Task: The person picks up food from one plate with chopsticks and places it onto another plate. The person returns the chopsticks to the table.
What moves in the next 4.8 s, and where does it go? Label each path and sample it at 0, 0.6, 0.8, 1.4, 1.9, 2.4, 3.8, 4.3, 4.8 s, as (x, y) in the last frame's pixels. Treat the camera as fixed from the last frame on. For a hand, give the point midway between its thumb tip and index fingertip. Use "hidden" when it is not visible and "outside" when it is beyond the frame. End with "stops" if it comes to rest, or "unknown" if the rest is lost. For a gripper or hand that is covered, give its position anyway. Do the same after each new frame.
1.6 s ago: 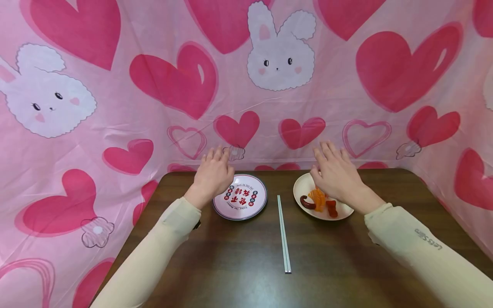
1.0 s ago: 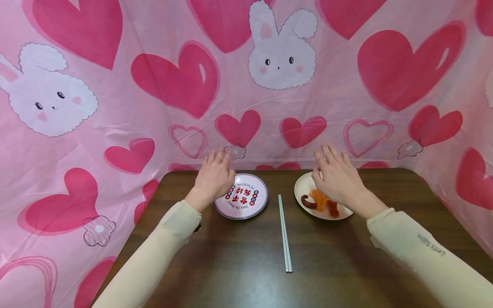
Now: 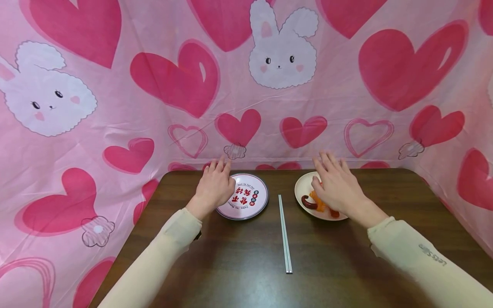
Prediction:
right hand: (316, 168) (316, 173) (315, 175) (313, 180) (308, 184) (306, 186) (290, 219) (287, 230) (288, 235)

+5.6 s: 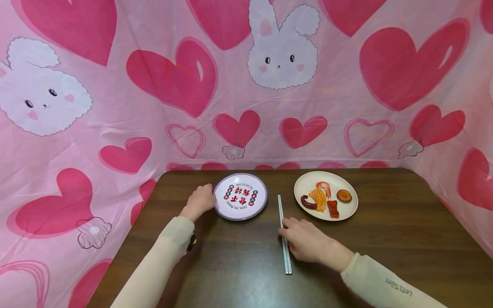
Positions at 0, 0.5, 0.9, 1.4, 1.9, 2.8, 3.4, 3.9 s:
pair of pale chopsticks: (283, 234) (283, 235) (282, 237) (279, 241) stops
right hand: (286, 244) (285, 246) (284, 248) (281, 252) (278, 254) (273, 255) (270, 259) (270, 259)

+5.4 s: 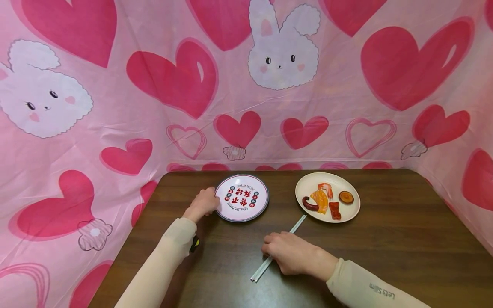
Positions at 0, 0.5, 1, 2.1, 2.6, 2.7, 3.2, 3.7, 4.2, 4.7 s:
pair of pale chopsticks: (279, 247) (280, 249) (280, 249) (278, 250) (278, 251) (277, 250) (273, 250) (270, 245) (275, 239) (287, 230)
right hand: (273, 263) (275, 264) (272, 264) (269, 264) (271, 265) (270, 265) (268, 262) (269, 255) (271, 244) (282, 234)

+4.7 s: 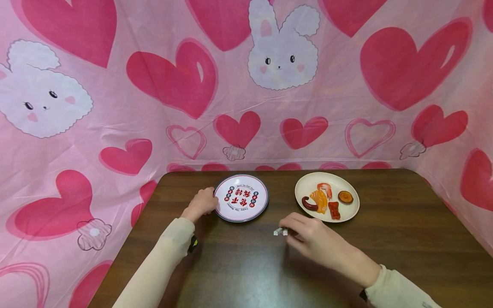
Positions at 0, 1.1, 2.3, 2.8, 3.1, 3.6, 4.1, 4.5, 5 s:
pair of pale chopsticks: (287, 230) (300, 220) (303, 223) (302, 222) (302, 222) (302, 224) (301, 230) (301, 237) (303, 242)
right hand: (282, 233) (296, 220) (297, 228) (298, 226) (292, 225) (290, 226) (289, 229) (288, 238) (290, 245)

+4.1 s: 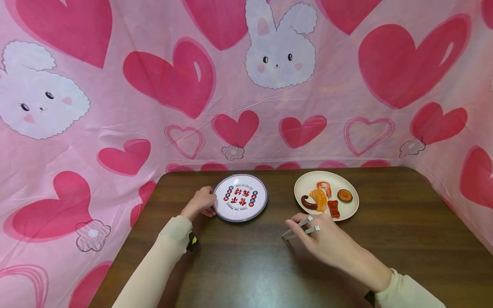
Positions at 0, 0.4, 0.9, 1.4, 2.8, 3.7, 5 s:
pair of pale chopsticks: (300, 229) (300, 237) (302, 241) (304, 241) (307, 233) (316, 225) (329, 215)
right hand: (288, 229) (286, 237) (289, 244) (290, 243) (294, 233) (307, 222) (322, 210)

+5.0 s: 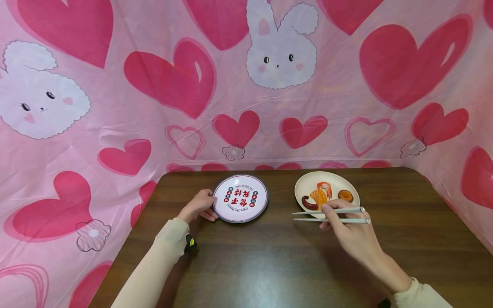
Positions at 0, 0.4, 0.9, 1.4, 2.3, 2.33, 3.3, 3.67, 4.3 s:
pair of pale chopsticks: (330, 216) (333, 214) (337, 210) (342, 208) (347, 203) stops
right hand: (323, 211) (326, 208) (331, 205) (336, 200) (344, 195) (344, 195) (343, 193) (344, 192) (348, 193)

